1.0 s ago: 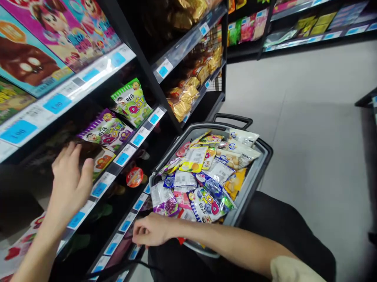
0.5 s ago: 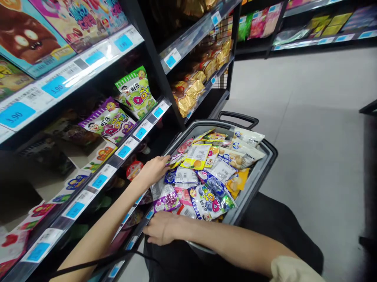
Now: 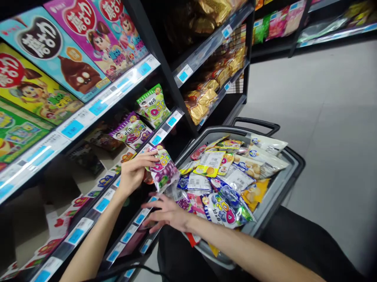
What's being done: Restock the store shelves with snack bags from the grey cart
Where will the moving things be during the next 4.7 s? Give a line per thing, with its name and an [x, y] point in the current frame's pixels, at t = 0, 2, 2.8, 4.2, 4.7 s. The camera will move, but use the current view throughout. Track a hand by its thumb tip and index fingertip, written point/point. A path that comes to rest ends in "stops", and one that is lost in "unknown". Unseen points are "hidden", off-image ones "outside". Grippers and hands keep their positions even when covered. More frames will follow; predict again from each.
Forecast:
purple grape gummy bag: [163, 169] [113, 119] hidden hidden hidden
left hand: [144, 164]/[156, 169] [108, 114]/[105, 109] unknown
right hand: [150, 218]/[148, 200] [153, 205]/[152, 212] stops

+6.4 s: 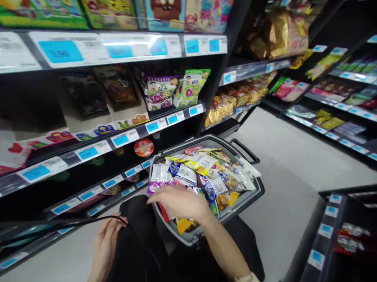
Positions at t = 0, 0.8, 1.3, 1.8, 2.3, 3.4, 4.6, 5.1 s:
yellow pineapple gummy bag: [200, 163] [204, 157] [205, 173] [147, 187] [140, 189] [129, 193] [133, 196] [111, 155]
left hand: [116, 218]/[118, 215] [114, 207]/[121, 205] [123, 207]/[126, 205] [128, 206]/[128, 185] [132, 203]/[127, 187] [127, 214]/[116, 216] [128, 217]/[133, 182] [107, 175]/[108, 133]
right hand: [165, 201]/[149, 203] [209, 157]/[211, 161] [208, 178]/[220, 181] [155, 174]/[160, 171] [146, 185]/[155, 176] [138, 205]/[139, 178] [142, 191]/[141, 186] [148, 187]/[145, 178]

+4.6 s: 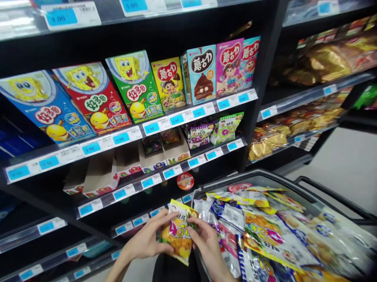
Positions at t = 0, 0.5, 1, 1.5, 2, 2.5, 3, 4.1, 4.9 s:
yellow pineapple gummy bag: [179, 230] [167, 186] [170, 138] [173, 137] [176, 137] [174, 138] [176, 139] [172, 137] [172, 137]
left hand: [174, 255]/[178, 215] [164, 203]/[164, 168] [171, 139]/[165, 128] [175, 133]/[174, 128] [176, 141]/[181, 133] [185, 157]/[179, 163] [173, 150]/[176, 139] [191, 218]/[200, 213] [188, 215]/[197, 217]
right hand: [187, 227]/[185, 221] [193, 223]/[189, 212] [185, 229]/[182, 228] [184, 232]/[182, 232] [184, 233]/[182, 233] [184, 235]/[181, 234] [183, 237]/[181, 235] [175, 256]/[174, 256] [174, 267]/[171, 261]

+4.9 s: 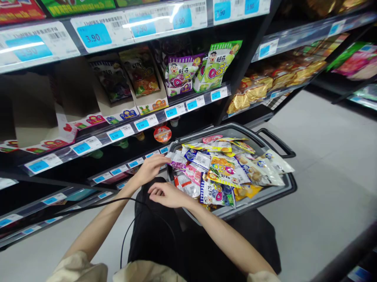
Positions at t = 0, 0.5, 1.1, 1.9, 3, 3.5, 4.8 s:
purple grape gummy bag: [177, 161] [161, 157] [159, 159] [151, 164] [155, 171] [169, 152] [182, 162]
left hand: [163, 162]/[172, 163] [153, 146]/[153, 142] [149, 143]/[145, 139] [146, 144]/[144, 141] [142, 137]/[144, 140] [159, 140]/[157, 136] [190, 97]/[187, 82]
right hand: [150, 198]/[147, 195] [163, 168]/[164, 171] [161, 171]/[163, 182] [161, 180]/[157, 182] [160, 181]/[159, 179] [170, 166]/[171, 169] [174, 169]/[170, 172]

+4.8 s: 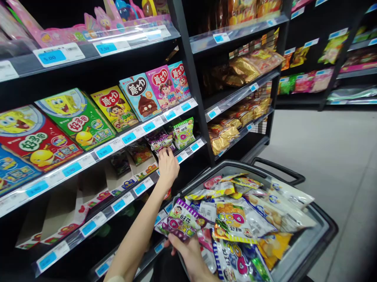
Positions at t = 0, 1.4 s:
left hand: [174, 156]/[169, 148] [166, 156]/[168, 157]

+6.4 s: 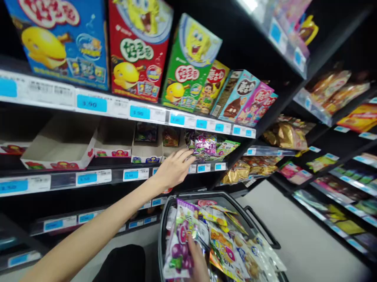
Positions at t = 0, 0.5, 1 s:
purple grape gummy bag: [182, 239] [221, 157] [215, 142]
left hand: [188, 166]/[195, 158] [196, 157]/[206, 147] [194, 159]/[205, 147]
right hand: [185, 237]/[183, 231] [220, 157]/[225, 153] [202, 128]/[207, 121]

